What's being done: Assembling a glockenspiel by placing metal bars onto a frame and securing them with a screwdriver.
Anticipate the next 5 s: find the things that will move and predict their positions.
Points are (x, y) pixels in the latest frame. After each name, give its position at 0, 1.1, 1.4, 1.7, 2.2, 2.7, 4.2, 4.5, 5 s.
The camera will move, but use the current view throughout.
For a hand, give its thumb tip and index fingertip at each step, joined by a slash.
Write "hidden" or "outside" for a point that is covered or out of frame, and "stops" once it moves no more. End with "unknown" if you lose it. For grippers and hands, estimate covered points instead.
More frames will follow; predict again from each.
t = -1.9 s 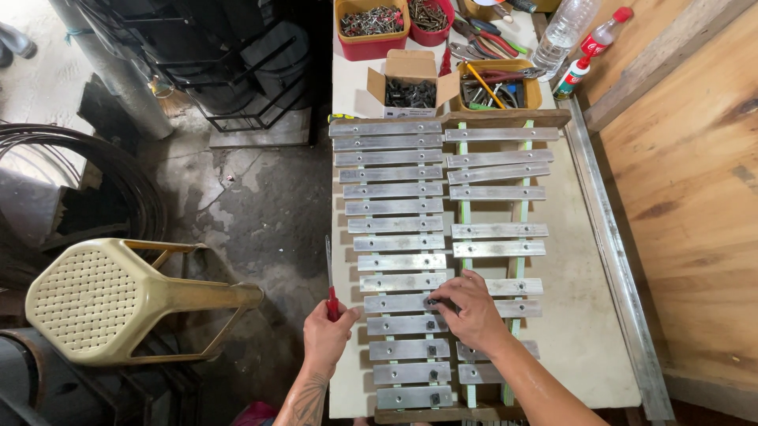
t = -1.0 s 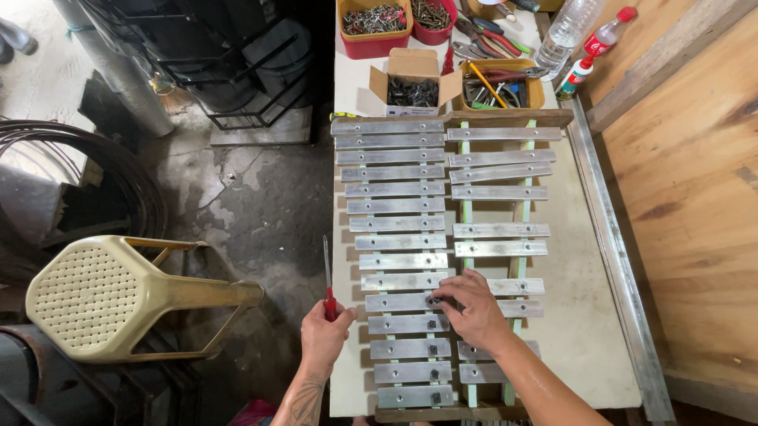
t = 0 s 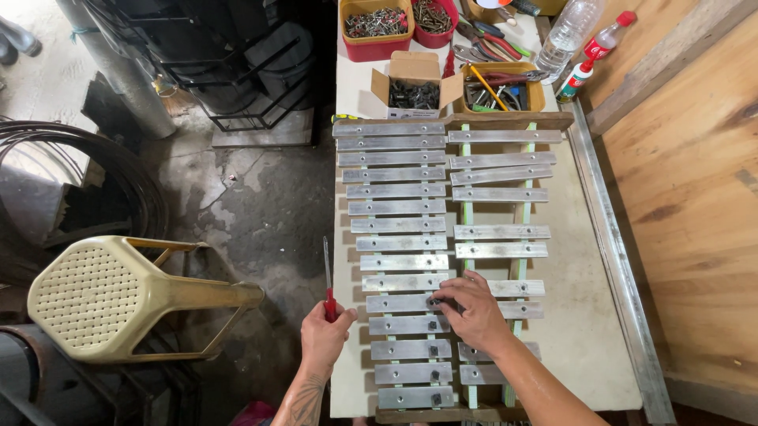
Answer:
red-handled screwdriver: (329, 290) (384, 285) (419, 313) (427, 312) (436, 307) (440, 301) hidden hidden hidden
left hand: (352, 312)/(341, 321) (371, 309)/(364, 280) (419, 312)/(408, 298) (435, 315)/(425, 301) (440, 307)/(430, 295) (462, 299)/(426, 298) (464, 303)/(447, 307) (468, 299)/(447, 303) (466, 297)/(449, 298)
right hand: (438, 305)/(431, 298) (435, 308)/(434, 285) (436, 310)/(435, 282) (437, 311)/(434, 284) (436, 309)/(431, 286) (435, 307)/(435, 293) (440, 305)/(445, 313) stops

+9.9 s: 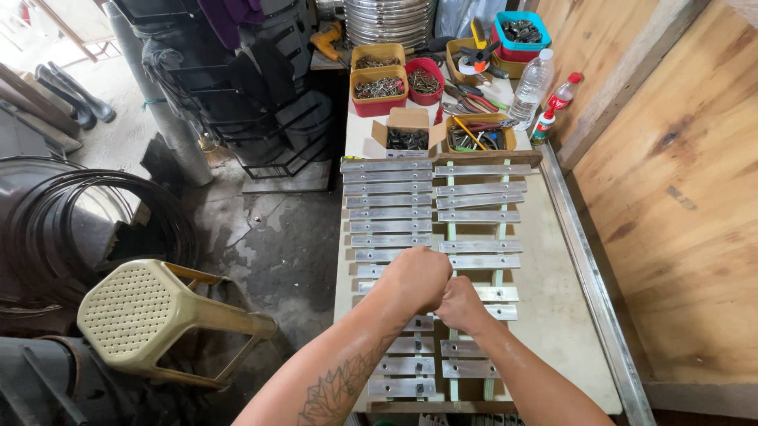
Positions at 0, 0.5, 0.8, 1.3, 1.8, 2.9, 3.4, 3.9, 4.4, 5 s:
left hand: (431, 285)/(431, 286) (433, 272)/(424, 274) (433, 281)/(431, 284) (429, 284)/(430, 286) (431, 271)/(425, 273) (435, 278)/(435, 278) stops
right hand: (430, 304)/(441, 312) (423, 300)/(428, 305) (429, 303)/(435, 308) (426, 301)/(427, 304) (421, 301)/(416, 298) (420, 298)/(426, 304) (422, 302)/(427, 305) (420, 304)/(422, 303) (427, 303)/(429, 307) (418, 300)/(431, 314)

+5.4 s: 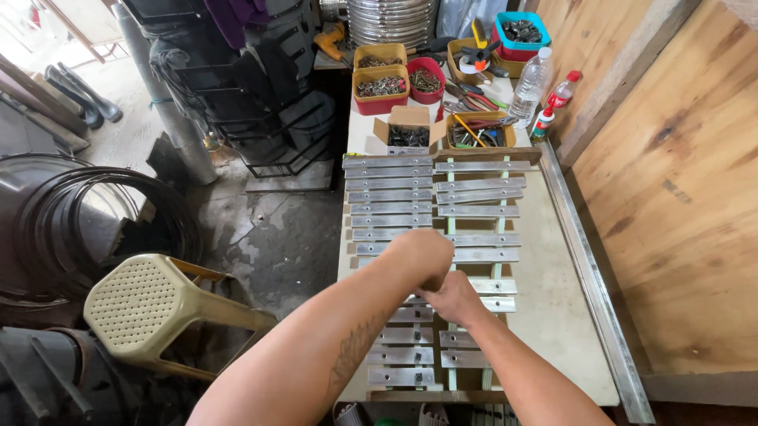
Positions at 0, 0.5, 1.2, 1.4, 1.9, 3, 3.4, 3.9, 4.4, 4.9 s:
left hand: (434, 274)/(433, 274) (443, 268)/(439, 270) (435, 273)/(432, 269) (440, 270)/(433, 276) (436, 267)/(430, 266) (435, 274)/(431, 272) (444, 261)/(439, 262) (437, 270)/(431, 268) (450, 262)/(443, 263) (444, 263)/(434, 254)
right hand: (418, 292)/(428, 300) (422, 294)/(431, 305) (424, 290)/(430, 298) (419, 290)/(427, 298) (423, 290)/(443, 303) (415, 288)/(434, 301) (420, 290)/(425, 295) (413, 286)/(415, 289) (424, 291)/(428, 296) (427, 290)/(440, 301)

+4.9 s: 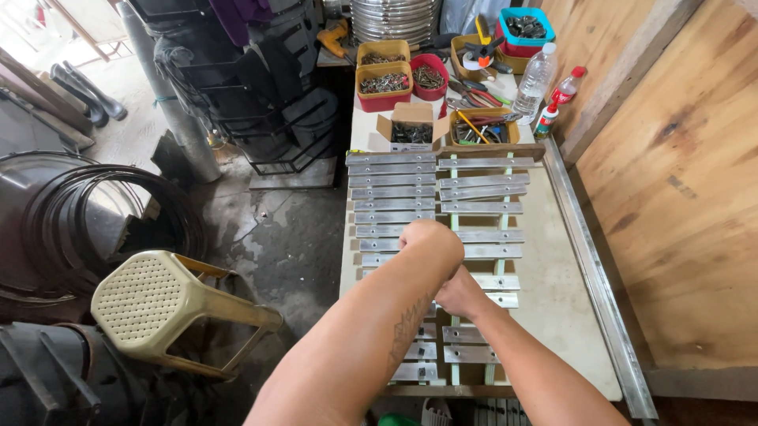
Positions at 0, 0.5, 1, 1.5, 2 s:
left hand: (447, 261)/(437, 252) (445, 260)/(437, 263) (445, 267)/(437, 267) (436, 267)/(429, 272) (433, 227)/(430, 231)
right hand: (430, 287)/(443, 298) (433, 281)/(442, 287) (455, 303)/(460, 305) (428, 281)/(430, 279) (442, 288)/(435, 285)

